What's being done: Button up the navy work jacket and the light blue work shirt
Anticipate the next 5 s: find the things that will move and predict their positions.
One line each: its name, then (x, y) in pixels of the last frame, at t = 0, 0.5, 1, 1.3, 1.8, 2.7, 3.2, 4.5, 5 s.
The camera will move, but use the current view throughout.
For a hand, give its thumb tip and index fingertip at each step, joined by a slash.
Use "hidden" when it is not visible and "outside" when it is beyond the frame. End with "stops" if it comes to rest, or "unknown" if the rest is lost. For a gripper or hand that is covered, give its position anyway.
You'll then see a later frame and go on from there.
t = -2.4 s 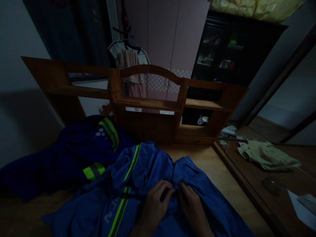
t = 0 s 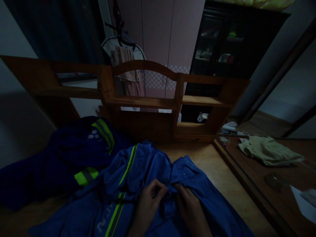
light blue work shirt: (146, 194) (147, 196) (147, 206) (146, 204) (144, 192) (143, 195) (143, 197) stops
left hand: (166, 187)/(165, 192) (159, 181)/(161, 184) (176, 192)/(173, 175) (182, 180)/(185, 173) (172, 173)/(177, 168) (172, 178)/(175, 174) (174, 178)/(175, 177) (174, 179)/(176, 178) (176, 180)/(178, 178)
right hand: (181, 195)/(173, 186) (181, 199)/(175, 188) (188, 204)/(181, 193) (200, 184)/(195, 179) (180, 176)/(179, 170) (180, 180)/(180, 177) (179, 178)/(179, 175) stops

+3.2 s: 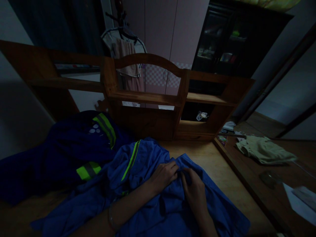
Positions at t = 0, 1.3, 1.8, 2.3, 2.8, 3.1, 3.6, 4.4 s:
left hand: (177, 174)/(178, 173) (178, 174)/(180, 174) (180, 175)/(182, 174) (179, 172)/(181, 171) (179, 172)/(184, 167) (179, 172)/(183, 168) stops

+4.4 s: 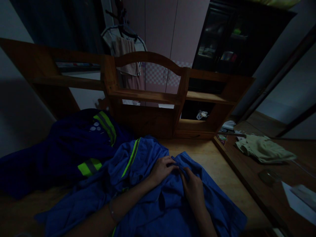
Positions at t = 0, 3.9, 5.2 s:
light blue work shirt: (148, 189) (62, 149) (62, 149)
left hand: (178, 166)/(179, 166) (117, 154)/(118, 150) (145, 155)/(147, 159)

